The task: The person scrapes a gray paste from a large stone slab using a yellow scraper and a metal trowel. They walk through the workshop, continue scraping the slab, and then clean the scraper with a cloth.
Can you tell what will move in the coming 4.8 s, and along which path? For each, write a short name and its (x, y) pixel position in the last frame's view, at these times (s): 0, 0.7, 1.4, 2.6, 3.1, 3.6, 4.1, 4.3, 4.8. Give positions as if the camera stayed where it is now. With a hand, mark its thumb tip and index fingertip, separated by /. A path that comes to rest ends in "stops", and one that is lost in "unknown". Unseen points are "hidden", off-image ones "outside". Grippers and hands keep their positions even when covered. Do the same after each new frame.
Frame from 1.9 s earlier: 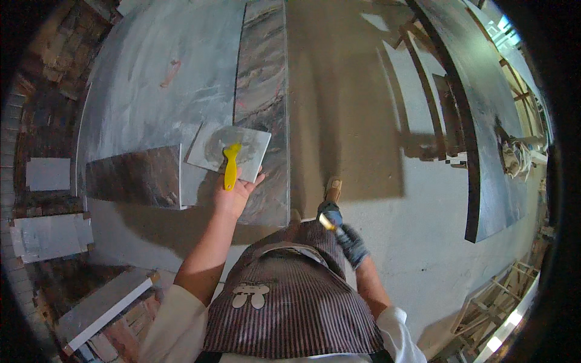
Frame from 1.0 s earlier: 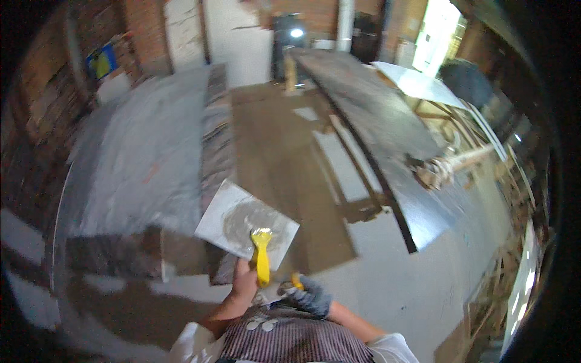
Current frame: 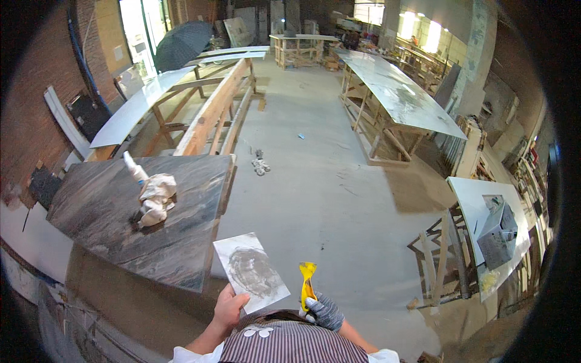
square tile with gray paste: (251, 271) (309, 179) (316, 129) (301, 116) (304, 147) (311, 166) (300, 148) (299, 137) (312, 102)
yellow plastic scraper: (307, 284) (353, 184) (332, 133) (308, 113) (310, 143) (316, 161) (303, 147) (303, 136) (315, 102)
orange utility knife: (304, 306) (359, 191) (339, 134) (313, 111) hidden hidden hidden hidden hidden
crumpled off-white rag: (260, 166) (260, 166) (260, 166) (260, 166) (260, 166) (257, 166) (282, 169) (278, 131) hidden
left hand: (246, 296)/(250, 282) (307, 189)/(310, 188) (317, 133)/(317, 134) (306, 113)/(306, 119) (279, 182)/(275, 184) (264, 179)/(263, 181) (281, 186)/(280, 189) (280, 146)/(278, 151) (283, 108)/(280, 112)
right hand: (308, 298)/(302, 304) (354, 191)/(348, 200) (339, 135)/(337, 142) (314, 111)/(314, 114) (312, 140)/(313, 143) (317, 159)/(319, 161) (306, 145)/(307, 147) (305, 135)/(306, 138) (318, 103)/(318, 104)

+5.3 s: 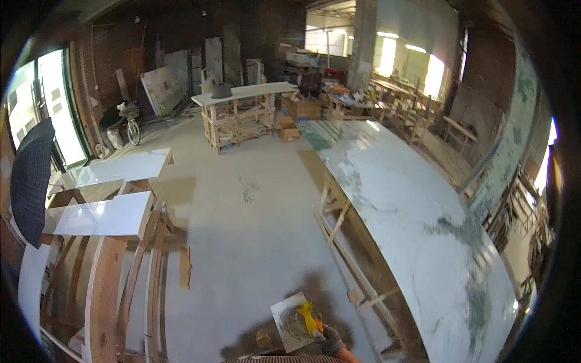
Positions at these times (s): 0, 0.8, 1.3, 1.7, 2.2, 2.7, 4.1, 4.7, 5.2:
square tile with gray paste: (293, 321) (267, 189) (257, 144) (278, 115) (298, 107) (321, 108) (378, 108) stops
yellow plastic scraper: (309, 319) (277, 189) (266, 145) (289, 116) (306, 112) (328, 115) (383, 113) (381, 110) (382, 115)
orange utility knife: (320, 323) (285, 191) (273, 146) (295, 117) (309, 113) (328, 115) (385, 114) stops
crumpled off-white rag: hidden hidden hidden (219, 164) (263, 142) (296, 128) (358, 119) (372, 111) (378, 105)
left hand: (221, 357)/(219, 360) (209, 267)/(210, 272) (214, 223)/(215, 228) (222, 173)/(221, 176) (252, 148)/(251, 151) (293, 132)/(291, 134) (355, 124)/(354, 124) (369, 114)/(369, 115) (376, 109)/(376, 111)
right hand: (313, 331)/(312, 327) (281, 194)/(282, 199) (269, 149)/(270, 151) (290, 119)/(290, 122) (305, 112)/(305, 116) (325, 114)/(324, 118) (382, 113)/(382, 115) (382, 111)/(381, 112) (382, 116)/(381, 117)

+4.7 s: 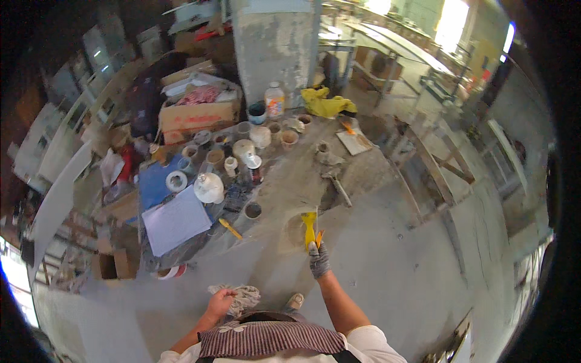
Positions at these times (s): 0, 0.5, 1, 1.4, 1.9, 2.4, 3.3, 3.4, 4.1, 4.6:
square tile with gray paste: (298, 230) (297, 210) stops
yellow plastic scraper: (310, 231) (321, 223) (271, 264) (279, 260) (250, 251) (274, 261) (277, 269) (274, 265) (262, 218) (284, 239)
orange utility knife: (319, 240) (329, 229) (299, 264) (297, 253) (271, 237) (297, 257) (306, 269) (304, 265) (283, 206) (310, 227)
crumpled off-white rag: (238, 298) (258, 291) (283, 270) (285, 280) (283, 272) (311, 278) (334, 271) (334, 270) (337, 257) (324, 252)
left hand: (230, 298)/(233, 293) (253, 291)/(259, 285) (283, 269)/(295, 267) (291, 273)/(293, 273) (266, 261)/(273, 268) (285, 276)/(291, 285) (288, 282)/(291, 290) (289, 278)/(291, 285) (278, 224)/(296, 228) (297, 245)/(302, 256)
right hand: (311, 243)/(309, 240) (320, 231)/(318, 232) (295, 271)/(291, 272) (288, 275)/(285, 258) (295, 272)/(293, 259) (326, 261)/(312, 264) (350, 250)/(340, 248) (353, 252)/(344, 250) (352, 260)/(339, 237) (343, 233)/(337, 229)

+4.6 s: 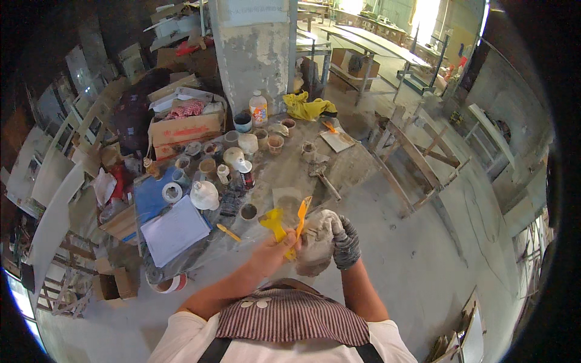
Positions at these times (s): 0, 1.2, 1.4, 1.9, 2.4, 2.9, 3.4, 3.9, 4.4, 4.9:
yellow plastic scraper: (279, 231) (295, 232) (302, 237) (320, 233) (303, 230) (318, 239) (334, 254) (321, 245) (338, 261) (344, 291)
orange utility knife: (301, 218) (318, 230) (325, 237) (349, 236) (323, 225) hidden hidden hidden hidden hidden
crumpled off-white rag: (318, 240) (326, 252) (326, 255) (327, 271) (343, 243) (329, 232) (326, 239) (321, 239) (326, 248) (334, 256)
left hand: (291, 236)/(298, 246) (304, 240)/(308, 248) (311, 245)/(314, 253) (330, 244)/(329, 249) (309, 237)/(309, 242) (317, 248)/(315, 244) (324, 261)/(319, 256) (315, 256)/(311, 253) (326, 271)/(320, 266) (332, 289)/(328, 284)
right hand: (333, 221)/(327, 218) (347, 243)/(343, 237) (348, 251)/(342, 243) (337, 257)/(337, 240) (330, 242)/(336, 232) (316, 233)/(323, 225) (320, 234)/(322, 232) (316, 238)/(318, 229) (326, 245)/(325, 242) (339, 248)/(341, 245)

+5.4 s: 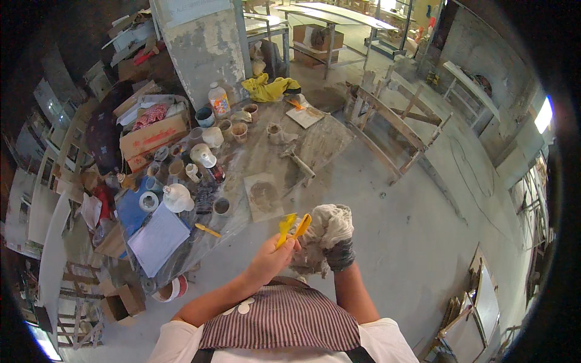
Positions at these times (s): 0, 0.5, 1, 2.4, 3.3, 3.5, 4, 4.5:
yellow plastic scraper: (284, 231) (296, 240) (296, 246) (281, 244) (265, 240) (273, 240) (288, 244) (302, 248)
orange utility knife: (302, 227) hidden hidden (290, 243) (284, 242) (291, 246) (282, 243) (274, 241)
crumpled off-white rag: (325, 232) (309, 230) (302, 231) (299, 230) (311, 235) (316, 235) (287, 240) (321, 213)
left hand: (292, 240)/(298, 247) (294, 250)/(294, 251) (294, 256)/(292, 257) (286, 252)/(288, 253) (274, 249)/(283, 260) (279, 251)/(286, 263) (291, 271)/(287, 274) (281, 252)/(286, 252)
right hand: (313, 228)/(317, 217) (300, 234)/(301, 223) (302, 231)/(302, 225) (287, 240)/(291, 222) (297, 233)/(303, 228) (305, 232)/(306, 226) (279, 257)/(271, 232) (307, 216)/(313, 210)

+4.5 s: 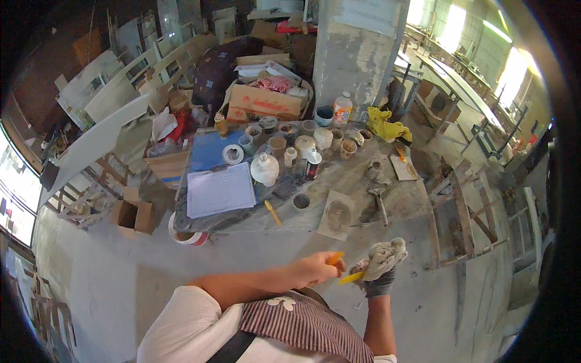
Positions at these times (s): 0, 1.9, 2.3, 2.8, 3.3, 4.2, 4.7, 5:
yellow plastic scraper: (352, 278) (363, 263) (342, 258) (340, 262) (337, 251) hidden hidden hidden
orange utility knife: (334, 259) (345, 276) (324, 267) (331, 267) (318, 255) (341, 271) (348, 269) (358, 292)
crumpled off-white rag: (381, 259) (364, 243) (389, 252) (354, 239) (365, 241) (362, 244) (363, 254) (374, 246)
left hand: (334, 271)/(336, 274) (347, 279)/(347, 272) (333, 271)/(328, 256) (334, 273)/(336, 270) (330, 265)/(327, 263) (340, 275)/(338, 270) (347, 276)/(346, 270) (352, 285)/(352, 276)
right hand: (371, 255)/(377, 252) (381, 230)/(375, 236) (388, 247)/(387, 240) (354, 250)/(357, 239) (360, 245)/(363, 230) (350, 245)/(357, 233) (352, 251)/(358, 242) (369, 245)/(378, 231)

